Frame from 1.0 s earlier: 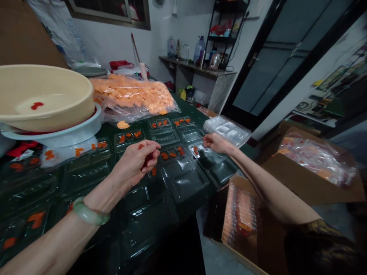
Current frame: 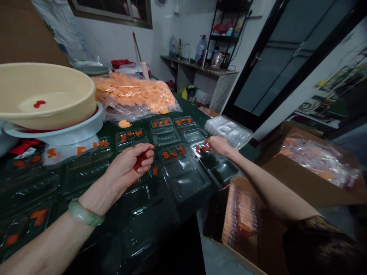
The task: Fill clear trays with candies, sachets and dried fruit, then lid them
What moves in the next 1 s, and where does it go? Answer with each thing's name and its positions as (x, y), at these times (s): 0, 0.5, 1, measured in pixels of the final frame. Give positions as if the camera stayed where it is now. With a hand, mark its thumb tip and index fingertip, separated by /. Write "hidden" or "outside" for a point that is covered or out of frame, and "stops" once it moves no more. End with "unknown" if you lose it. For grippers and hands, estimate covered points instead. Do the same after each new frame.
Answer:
right hand: (207, 150)/(205, 149) (212, 142)/(214, 141) (207, 130)/(208, 127)

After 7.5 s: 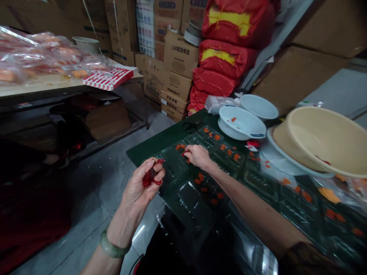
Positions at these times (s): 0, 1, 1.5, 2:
handful of red and dark candies: (150, 176) (167, 175) (162, 186) (163, 197)
left hand: (154, 163)/(152, 163) (171, 163)/(170, 162) (167, 172)/(165, 173) (169, 183)/(168, 182)
right hand: (185, 153)/(185, 155) (230, 144)/(234, 148) (207, 177)/(212, 176) (265, 169)/(266, 171)

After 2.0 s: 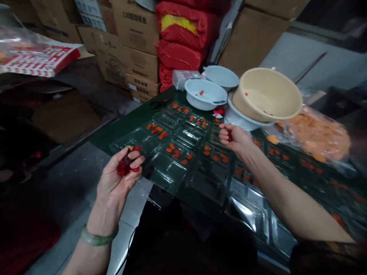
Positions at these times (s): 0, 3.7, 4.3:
handful of red and dark candies: (126, 164) (169, 155) (188, 161)
left hand: (131, 152)/(130, 151) (173, 150)/(174, 146) (190, 155)/(192, 150)
right hand: (222, 127)/(222, 128) (260, 129)/(258, 132) (272, 160)/(271, 152)

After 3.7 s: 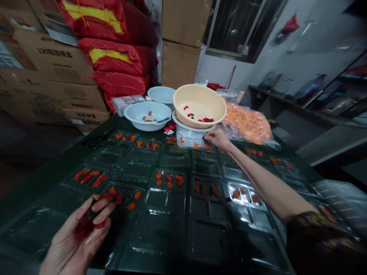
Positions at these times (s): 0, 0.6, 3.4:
handful of red and dark candies: (91, 219) (106, 226) (233, 180)
left hand: (100, 206)/(96, 202) (113, 211)/(109, 207) (245, 188)/(238, 181)
right hand: (205, 137)/(204, 140) (219, 165)/(215, 158) (250, 162)/(240, 169)

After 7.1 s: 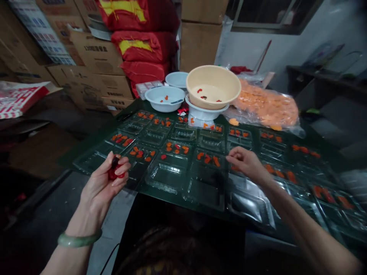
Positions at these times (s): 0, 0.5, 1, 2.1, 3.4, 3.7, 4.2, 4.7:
handful of red and dark candies: (114, 170) (105, 181) (110, 179) (167, 188) (215, 185) (212, 183) (237, 201) (227, 194)
left hand: (115, 157)/(117, 160) (108, 169)/(105, 169) (109, 166)/(109, 169) (170, 173)/(172, 179) (223, 172)/(219, 177) (217, 171)/(217, 173) (249, 190)/(241, 194) (238, 186)/(231, 186)
right hand: (224, 159)/(228, 160) (220, 158)/(221, 161) (164, 160)/(164, 161) (291, 180)/(293, 183) (234, 163)/(232, 165) (241, 165)/(240, 170) (276, 183)/(276, 187) (288, 165)/(281, 165)

